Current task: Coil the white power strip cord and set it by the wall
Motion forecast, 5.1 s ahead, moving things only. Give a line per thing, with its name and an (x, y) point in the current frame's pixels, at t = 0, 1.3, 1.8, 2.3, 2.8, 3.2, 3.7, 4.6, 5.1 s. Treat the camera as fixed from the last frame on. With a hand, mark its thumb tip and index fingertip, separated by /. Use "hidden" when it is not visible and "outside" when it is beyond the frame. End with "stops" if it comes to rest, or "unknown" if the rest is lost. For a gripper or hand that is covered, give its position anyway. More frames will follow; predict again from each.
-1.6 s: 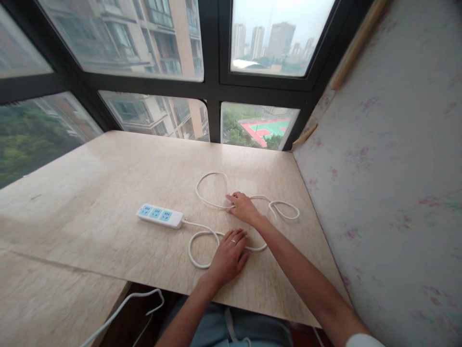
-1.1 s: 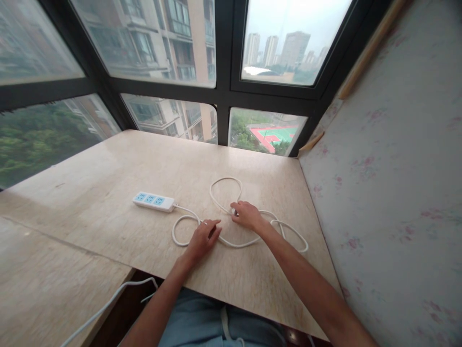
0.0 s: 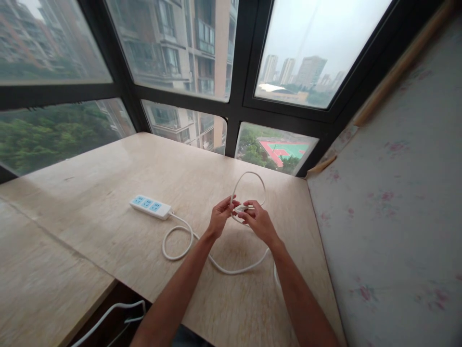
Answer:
white power strip with cord: (232, 216) (233, 221) (232, 229) (235, 233) (239, 239) (244, 234) (258, 223) (235, 228) (231, 219)
left hand: (234, 205)/(235, 197) (217, 186)/(228, 188) (216, 185)/(233, 195) (237, 187)/(256, 201) unknown
right hand: (239, 212)/(243, 206) (256, 200)/(260, 188) (249, 216)/(249, 213) (240, 227)/(239, 201) (246, 228)/(249, 223) (268, 210)/(273, 212) (309, 185)/(306, 196) (343, 206)/(337, 211) (347, 203)/(339, 209)

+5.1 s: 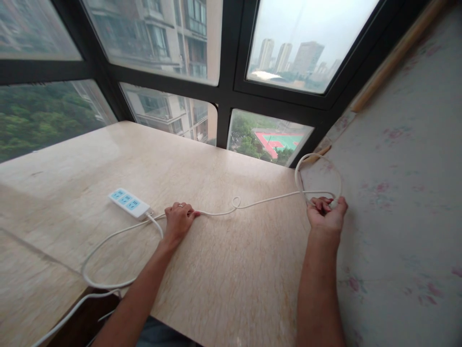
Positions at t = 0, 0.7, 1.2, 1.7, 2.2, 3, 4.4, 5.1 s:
white power strip with cord: (220, 214) (216, 196) (213, 204) (209, 219) (203, 227) (189, 249) (184, 273) (182, 272)
left hand: (197, 212)/(192, 215) (236, 203)/(248, 200) (256, 243)/(253, 233) (249, 276)/(250, 262) (239, 297)/(241, 285) (195, 294)/(197, 281) (180, 263)/(190, 287) (176, 268)/(191, 258)
right hand: (340, 196)/(332, 201) (280, 188)/(275, 200) (266, 230)/(258, 235) (254, 271)/(252, 266) (245, 297)/(245, 276) (240, 265)/(243, 265) (220, 286)/(224, 286) (233, 274)/(234, 289)

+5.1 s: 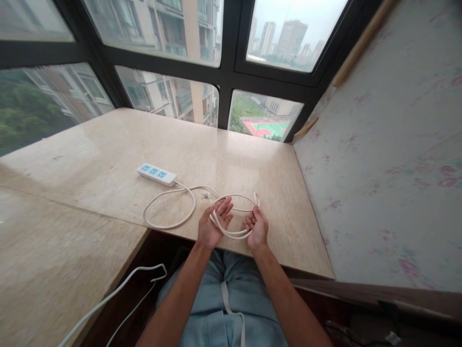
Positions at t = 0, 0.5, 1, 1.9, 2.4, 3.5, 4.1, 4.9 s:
white power strip with cord: (219, 208) (218, 207) (224, 211) (222, 199) (228, 199) (240, 205) (234, 171) (241, 180)
left hand: (216, 203)/(224, 199) (212, 199)/(221, 204) (232, 179)/(236, 191) (246, 170)/(244, 182) (274, 184)/(264, 189) (261, 218)/(256, 218) (201, 170)/(206, 178) (238, 187)/(245, 176)
right hand: (255, 204)/(256, 216) (262, 214)/(258, 219) (263, 218)/(268, 205) (260, 197)/(258, 185) (262, 192)/(271, 167) (303, 153)/(298, 165) (321, 170)/(323, 177) (317, 165)/(314, 176)

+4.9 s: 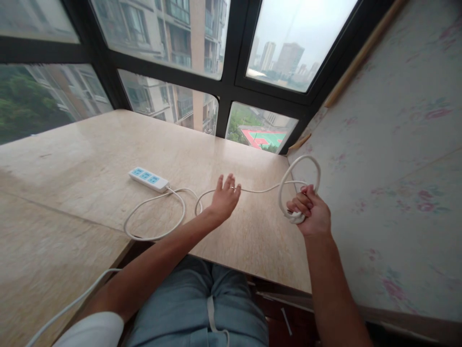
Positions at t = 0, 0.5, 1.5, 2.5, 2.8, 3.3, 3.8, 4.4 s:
white power strip with cord: (235, 191) (242, 194) (229, 210) (228, 194) (230, 194) (232, 188) (234, 192) (237, 191)
left hand: (231, 198)/(239, 187) (248, 198)/(243, 200) (243, 193)/(242, 197) (254, 207)/(249, 196) (259, 211)/(251, 191) (251, 195)/(244, 186) (255, 196)/(249, 189) (245, 189)/(246, 190)
right hand: (308, 181)/(305, 192) (328, 188)/(327, 198) (284, 207)/(279, 214) (273, 210)/(268, 217) (274, 207)/(268, 210) (263, 204)/(257, 201) (254, 204)/(253, 202) (286, 205)/(266, 197)

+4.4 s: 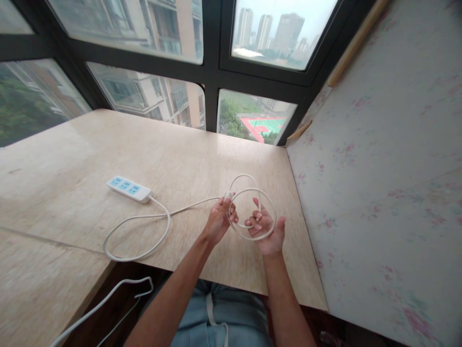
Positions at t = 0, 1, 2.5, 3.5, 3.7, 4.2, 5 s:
white power strip with cord: (224, 200) (216, 205) (223, 219) (222, 214) (222, 214) (220, 214) (218, 213)
left hand: (232, 199)/(235, 197) (230, 187)/(223, 192) (240, 219)/(241, 216) (237, 217)/(232, 210) (236, 219)/(232, 210) (235, 218)/(230, 208) (232, 212)/(228, 205)
right hand: (282, 215)/(258, 204) (267, 234)/(264, 229) (267, 230)/(263, 230) (258, 223)/(258, 218) (254, 222)/(255, 212) (239, 213)/(227, 199) (235, 209)/(238, 207)

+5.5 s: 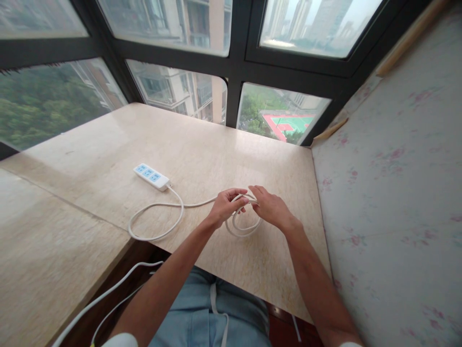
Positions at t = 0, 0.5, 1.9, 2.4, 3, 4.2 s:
white power strip with cord: (228, 204) (230, 205) (229, 206) (236, 189) (245, 192) (240, 219)
left hand: (251, 200)/(247, 194) (239, 200)/(251, 193) (244, 200)/(246, 191) (247, 182)/(245, 175) (241, 196)/(241, 194) (265, 224)/(265, 216)
right hand: (255, 203)/(248, 188) (251, 202)/(241, 194) (247, 204)/(245, 203) (261, 189)/(254, 190) (313, 171)/(308, 175) (274, 196)/(278, 203)

